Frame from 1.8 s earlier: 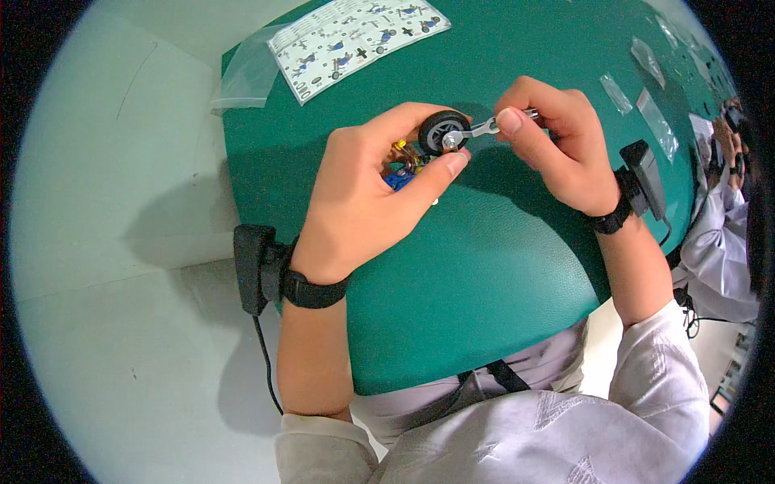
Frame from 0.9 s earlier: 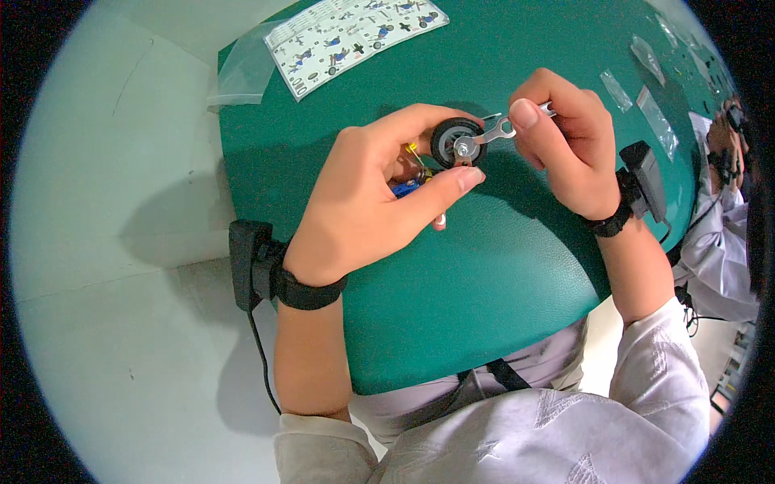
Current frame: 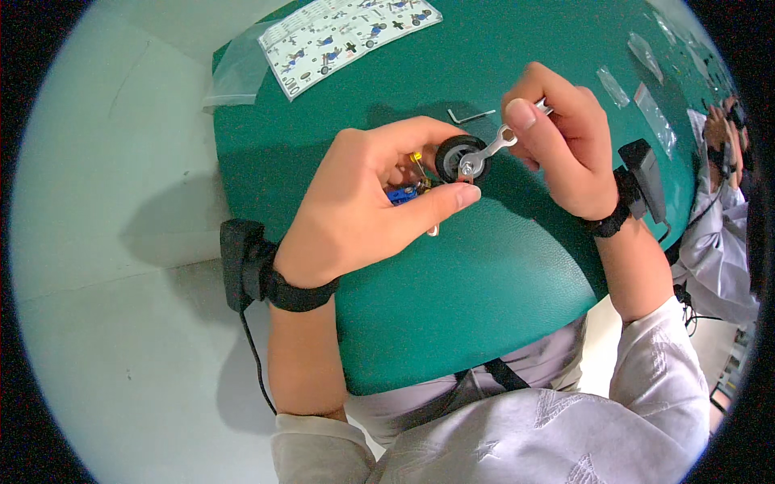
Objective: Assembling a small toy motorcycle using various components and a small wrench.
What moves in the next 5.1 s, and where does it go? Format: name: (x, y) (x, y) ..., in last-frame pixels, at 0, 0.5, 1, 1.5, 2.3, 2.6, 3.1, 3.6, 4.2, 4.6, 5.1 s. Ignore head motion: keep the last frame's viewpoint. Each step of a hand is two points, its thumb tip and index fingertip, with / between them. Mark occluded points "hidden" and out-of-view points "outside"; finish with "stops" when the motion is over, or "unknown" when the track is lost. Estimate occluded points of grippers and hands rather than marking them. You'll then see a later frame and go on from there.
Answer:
small toy motorcycle: (424, 180) (424, 184) (422, 184) (424, 189) (428, 196) (428, 198) (425, 197) (426, 198) (421, 191) (404, 161) (390, 141)
small silver wrench: (505, 137) (499, 141) (498, 141) (507, 144) (502, 156) (500, 161) (497, 161) (495, 162) (492, 149) (483, 120) (456, 118)
left hand: (460, 193)/(459, 154) (460, 202)/(467, 159) (462, 204)/(469, 160) (462, 209)/(471, 165) (468, 218)/(469, 179) (469, 212)/(471, 183) (463, 213)/(465, 185) (465, 215)/(466, 193) (463, 212)/(468, 177) (450, 174)/(450, 139) (428, 130)/(425, 106)
right hand: (509, 106)/(519, 125) (493, 117)/(505, 129) (491, 123)/(503, 127) (506, 122)/(518, 134) (499, 135)/(512, 146) (499, 142)/(514, 148) (498, 133)/(507, 149) (495, 133)/(505, 149) (488, 129)/(498, 144) (496, 104)/(505, 134) (469, 125)/(479, 165)

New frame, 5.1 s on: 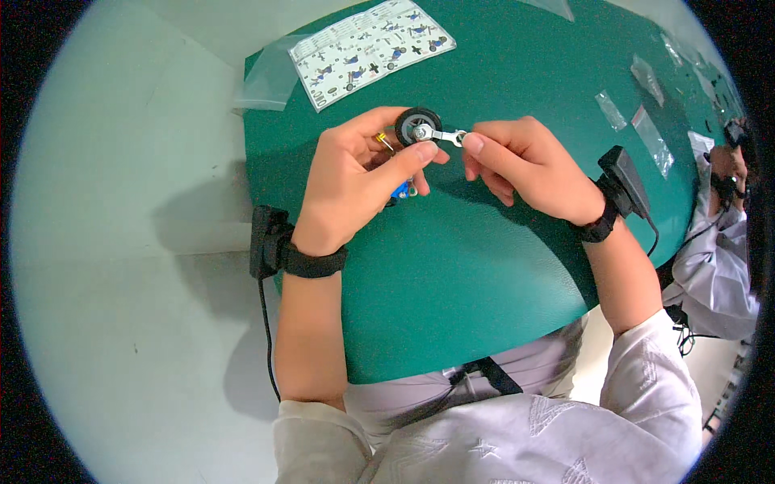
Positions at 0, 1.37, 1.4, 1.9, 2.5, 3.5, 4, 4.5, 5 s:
small toy motorcycle: (401, 155) (433, 119) (431, 117) (421, 105) (434, 123) (440, 105) (448, 97) stops
left hand: (433, 148)/(432, 126) (425, 149)/(408, 98) (422, 148)/(406, 99) (399, 109)/(393, 86) (418, 124)/(413, 106) (406, 125)/(397, 83) (400, 117)/(385, 66) (400, 115)/(383, 71) (400, 117)/(390, 79)
right hand: (467, 144)/(476, 179) (468, 112)/(457, 93) (469, 107)/(458, 90) (461, 115)/(453, 101) (449, 134)/(452, 119) (459, 115)/(459, 111) (467, 103)/(460, 101) (464, 109)/(455, 104) (462, 118)/(456, 101)

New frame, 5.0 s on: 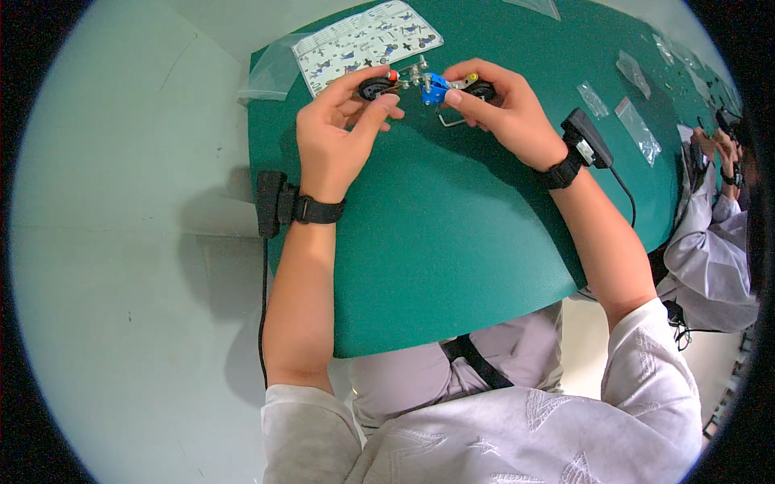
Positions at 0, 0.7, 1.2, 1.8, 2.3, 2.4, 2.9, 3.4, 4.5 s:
small toy motorcycle: (432, 88) (446, 106) (435, 116) (436, 119) (442, 137) (439, 142) (429, 136) (426, 131) (424, 142)
left hand: (390, 101)/(383, 68) (403, 110)/(409, 87) (402, 109)/(406, 85) (407, 109)/(408, 87) (405, 106)/(409, 85) (407, 102)/(413, 86) (401, 116)/(402, 93) (395, 120)/(393, 92) (401, 129)/(398, 133)
right hand: (447, 101)/(443, 89) (437, 133)/(432, 76) (447, 125)/(441, 80) (449, 133)/(444, 83) (449, 123)/(447, 95) (449, 124)/(449, 106) (443, 137)/(437, 109) (440, 145)/(429, 103) (435, 124)/(435, 117)

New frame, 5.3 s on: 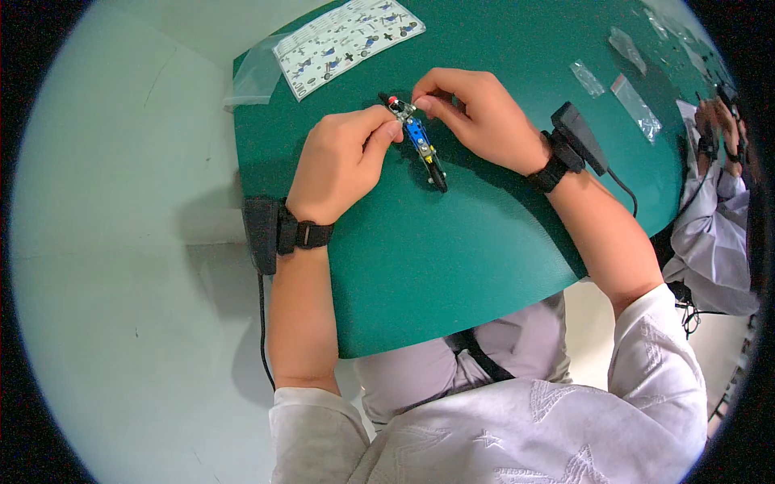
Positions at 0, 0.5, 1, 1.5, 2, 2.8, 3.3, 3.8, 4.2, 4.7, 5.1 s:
small toy motorcycle: (417, 137) (415, 135) (421, 134) (420, 133) (419, 129) (423, 129) (418, 129) (409, 124) stops
small silver wrench: (421, 87) (421, 87) (421, 87) (421, 87) (421, 87) (421, 87) (421, 87) (421, 87) (444, 86) (435, 90) (440, 66)
left hand: (396, 124)/(391, 131) (389, 117)/(385, 129) (397, 132)/(392, 138) (394, 130)/(391, 135) (391, 123)/(388, 129) (402, 130)/(392, 137) (377, 127)/(381, 87) (386, 137)/(377, 112) (394, 134)/(383, 109) (403, 137)/(389, 112) (406, 133)/(394, 109)
right hand: (423, 107)/(421, 99) (420, 111)/(423, 105) (420, 107)/(421, 112) (418, 110)/(423, 110) (418, 107)/(424, 105) (420, 108)/(435, 112) (445, 146)/(448, 128) (434, 131)/(437, 113) (456, 88)/(458, 76) (446, 93)/(448, 80) (445, 70)/(451, 66)

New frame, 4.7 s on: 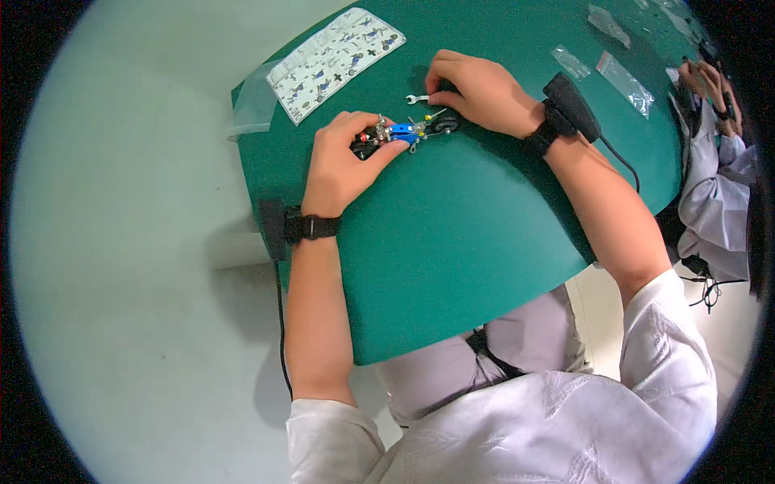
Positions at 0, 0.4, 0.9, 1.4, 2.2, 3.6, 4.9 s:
small toy motorcycle: (403, 133) (405, 131) (405, 131) (404, 132) (407, 132) (403, 132) (360, 118)
small silver wrench: (424, 98) (425, 73) (431, 67) (440, 86) (443, 99) (439, 98) (419, 68)
left hand: (399, 148)/(383, 125) (402, 143)/(387, 121) (403, 145)/(388, 124) (403, 148)/(391, 116) (405, 147)/(391, 128) (403, 146)/(392, 126) (370, 104)/(360, 95)
right hand: (435, 99)/(435, 86) (430, 77)/(436, 72) (439, 63)/(427, 66) (444, 71)/(438, 79) (443, 89)/(437, 101) (438, 87)/(430, 95) (424, 73)/(416, 70)

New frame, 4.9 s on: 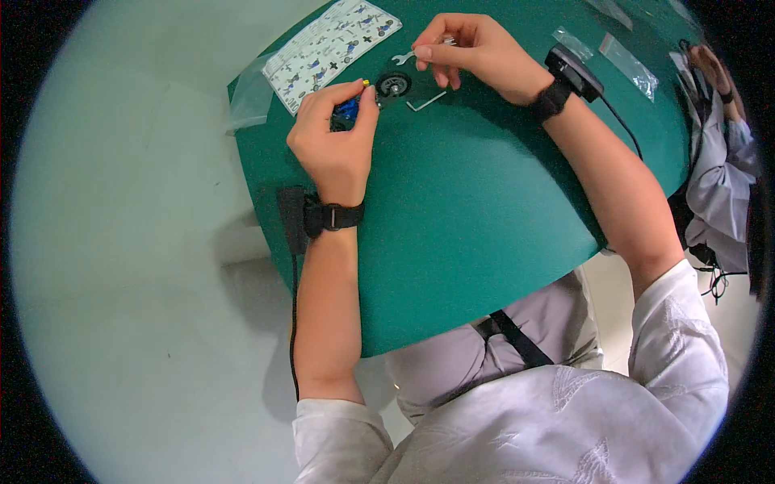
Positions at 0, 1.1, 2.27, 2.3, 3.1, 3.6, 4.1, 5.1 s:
small toy motorcycle: (357, 105) (356, 103) (357, 101) (357, 101) (373, 84) (375, 87) (378, 86) (396, 124)
small silver wrench: (415, 52) (394, 82) (394, 81) (394, 82) (396, 79) (398, 82) (395, 86) (406, 67)
left hand: (366, 91)/(356, 83) (367, 93)/(362, 83) (364, 92)/(358, 83) (365, 92)/(359, 83) (367, 93)/(364, 81) (367, 98)/(367, 85) (367, 99)/(366, 85) (375, 112)/(381, 96)
right hand: (421, 57)/(412, 55) (406, 81)/(400, 65) (409, 75)/(393, 61) (409, 75)/(393, 61) (412, 68)/(393, 60) (413, 76)/(395, 65) (410, 76)/(389, 71) (422, 74)/(416, 72)

